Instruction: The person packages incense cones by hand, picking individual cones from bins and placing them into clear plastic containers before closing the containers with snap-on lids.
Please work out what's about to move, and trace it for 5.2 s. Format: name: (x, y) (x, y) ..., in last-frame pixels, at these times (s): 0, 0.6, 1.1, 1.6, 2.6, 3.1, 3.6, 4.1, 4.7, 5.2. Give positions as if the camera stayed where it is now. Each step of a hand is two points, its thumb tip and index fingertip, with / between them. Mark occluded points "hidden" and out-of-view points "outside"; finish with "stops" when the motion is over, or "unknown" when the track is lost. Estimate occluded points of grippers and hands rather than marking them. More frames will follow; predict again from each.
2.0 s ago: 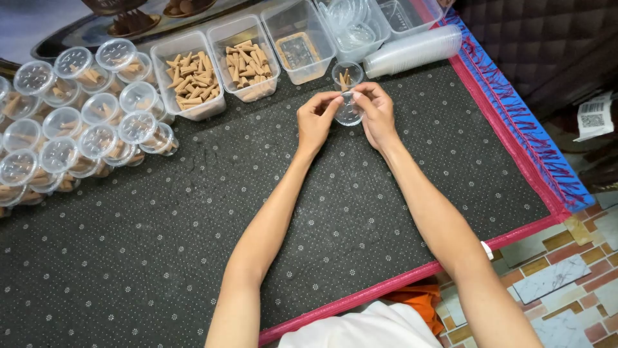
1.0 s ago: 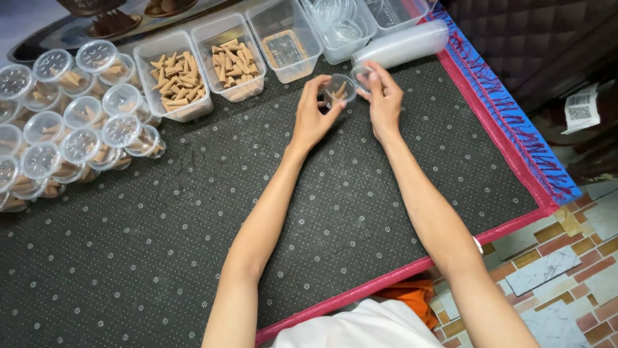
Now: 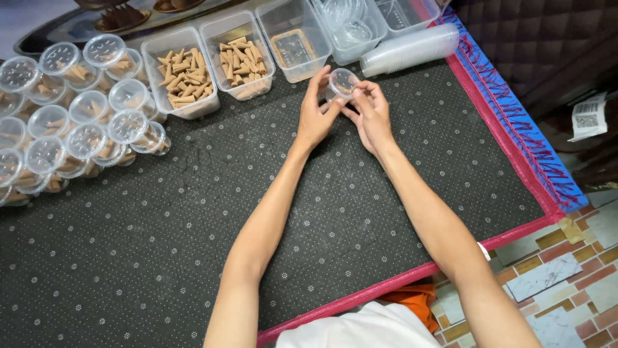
clear round snap-on lid: (344, 83) (341, 91) (343, 96) (341, 97) (339, 94) (341, 95) (340, 99) (341, 97) stops
left hand: (344, 100)/(329, 66) (339, 93)/(331, 70) (338, 90)/(339, 78) (328, 85)/(333, 81) (330, 84)/(327, 78) (340, 91)/(333, 71) (344, 96)/(340, 77) (331, 84)/(334, 80) (331, 83)/(332, 79) (331, 85)/(328, 77)
right hand: (354, 90)/(356, 84) (336, 102)/(346, 76) (335, 109)/(346, 78) (335, 110)/(343, 82) (345, 97)/(348, 82) (337, 107)/(345, 78) (336, 111)/(344, 79) (338, 110)/(344, 79) (337, 108)/(343, 79) (339, 102)/(345, 76)

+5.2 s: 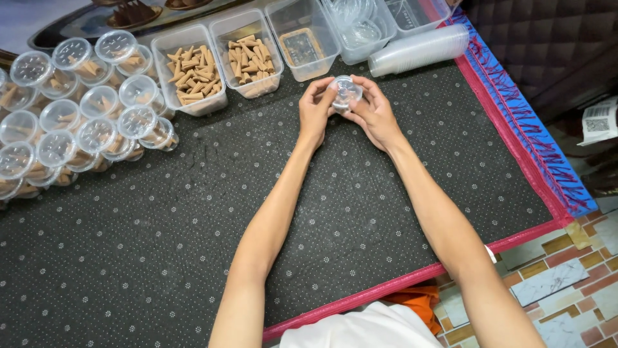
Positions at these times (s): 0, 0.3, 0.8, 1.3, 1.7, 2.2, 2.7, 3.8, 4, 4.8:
clear plastic cup with incense cones: (345, 97) (347, 97) (345, 100) (347, 99) (344, 96) (344, 96) (345, 97) (346, 99) (344, 96) (128, 144)
clear round snap-on lid: (345, 93) (348, 93) (346, 96) (347, 96) (344, 92) (344, 92) (346, 93) (347, 95) (344, 92) (124, 139)
left hand: (338, 85)/(335, 77) (350, 94)/(344, 72) (345, 91)/(344, 76) (340, 84)/(342, 79) (337, 84)/(333, 78) (338, 85)/(333, 77) (344, 93)/(334, 70) (347, 92)/(341, 73) (339, 84)/(335, 78) (123, 127)/(125, 112)
right hand: (345, 102)/(351, 76) (341, 109)/(352, 75) (340, 110)/(351, 76) (342, 111)/(351, 78) (346, 102)/(350, 78) (348, 99)/(351, 78) (346, 102)/(351, 75) (342, 110)/(351, 75) (346, 103)/(352, 75) (141, 145)/(136, 105)

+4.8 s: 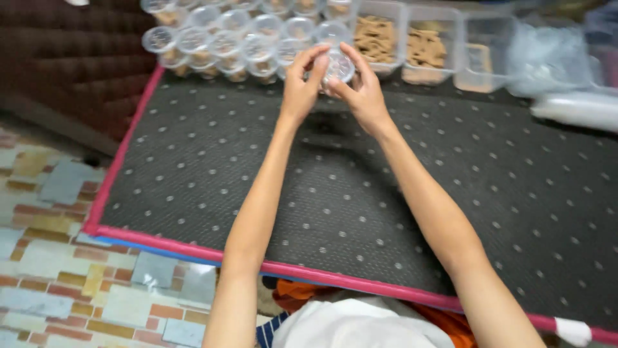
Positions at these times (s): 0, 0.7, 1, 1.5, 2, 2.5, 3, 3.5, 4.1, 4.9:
clear plastic cup with incense cones: (334, 72) (196, 3) (198, 6) (198, 5) (204, 6) stops
clear round snap-on lid: (335, 67) outside outside outside outside stops
small clear plastic cup: hidden hidden hidden hidden hidden hidden (551, 109) (540, 108) (415, 96) (410, 96)
left hand: (324, 59)/(330, 48) (186, 5)/outside (189, 6)/outside (185, 10)/outside (372, 62)/(369, 64) (536, 124)/(536, 119) (542, 125)/(547, 95) (531, 121)/(534, 96) (410, 111)/(401, 91) (409, 113)/(399, 87)
right hand: (330, 79)/(340, 47) (192, 1)/outside (195, 5)/outside (207, 5)/outside (378, 58)/(367, 57) (542, 119)/(540, 108) (564, 125)/(578, 106) (569, 121)/(584, 105) (530, 92)/(528, 81) (427, 45)/(423, 49)

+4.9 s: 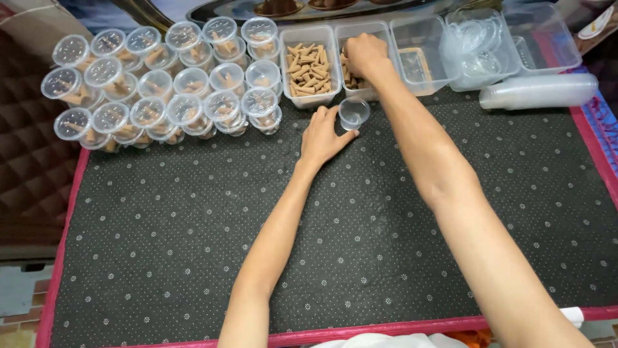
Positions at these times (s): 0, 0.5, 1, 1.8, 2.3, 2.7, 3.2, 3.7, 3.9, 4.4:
brown incense cone: hidden hidden hidden (349, 97) (347, 103) (346, 108) (345, 114) (345, 115) (344, 114) hidden
right hand: (358, 57)/(355, 61) (360, 53)/(357, 61) (351, 65)/(342, 61) (351, 105)/(341, 89) (345, 115)/(338, 104) (345, 115)/(338, 106) (347, 54)/(347, 58) (345, 56)/(345, 58) (352, 57)/(346, 41) (356, 109)/(355, 101)

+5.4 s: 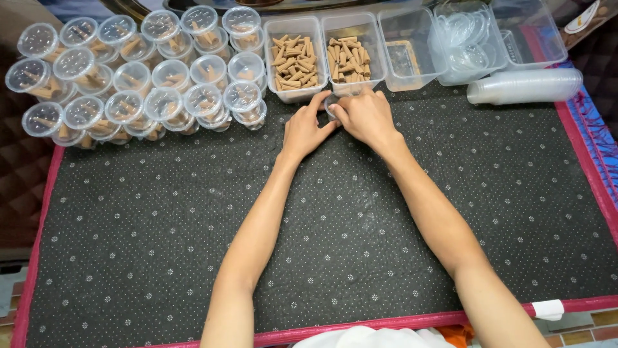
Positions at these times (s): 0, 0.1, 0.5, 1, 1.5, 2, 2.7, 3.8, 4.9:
small clear plastic cup: (335, 108) (335, 108) (335, 108) (339, 107) (339, 105) (336, 107) (337, 107) (338, 106) (393, 112)
brown incense cone: hidden hidden hidden hidden (338, 48) (342, 107) (341, 109) hidden hidden
left hand: (338, 125)/(330, 94) (338, 124)/(329, 94) (338, 124)/(329, 93) (338, 121)/(330, 92) (339, 120)/(330, 91) (339, 124)/(330, 91) (338, 123)/(329, 92) (338, 121)/(329, 93) (387, 130)/(383, 98)
right hand: (335, 106)/(341, 111) (334, 107)/(340, 110) (334, 107)/(335, 106) (339, 58)/(333, 55) (342, 51)/(338, 49) (348, 113)/(333, 103) (343, 105)/(335, 102) (355, 69)/(344, 69) (403, 114)/(396, 109)

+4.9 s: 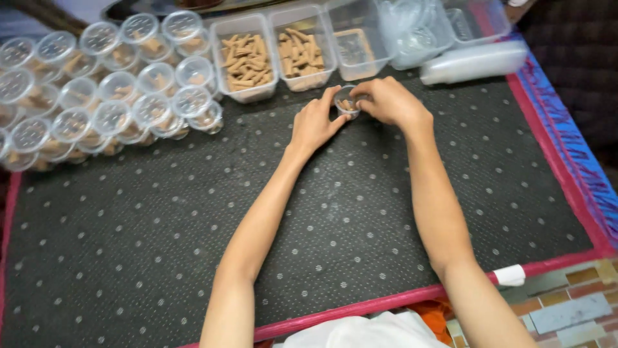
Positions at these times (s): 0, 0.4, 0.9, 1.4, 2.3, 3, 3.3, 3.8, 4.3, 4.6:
small clear plastic cup: (348, 102) (408, 84) stops
clear round snap-on lid: hidden hidden hidden hidden (432, 63) (409, 105) stops
left hand: (346, 120)/(339, 89) (403, 102)/(397, 72) (406, 96)/(395, 69) (406, 94)/(396, 68) (393, 90)/(385, 65) (406, 90)/(407, 88) (405, 90)/(408, 90) (405, 90)/(404, 86) (412, 95)/(415, 85) (404, 89)/(406, 86)
right hand: (359, 102)/(352, 98) (423, 84)/(416, 73) outside (413, 6)/outside (440, 48)/(438, 41) (417, 89)/(415, 80) (414, 91)/(410, 82) (414, 88)/(415, 81) (410, 90)/(412, 86) (412, 89)/(410, 78)

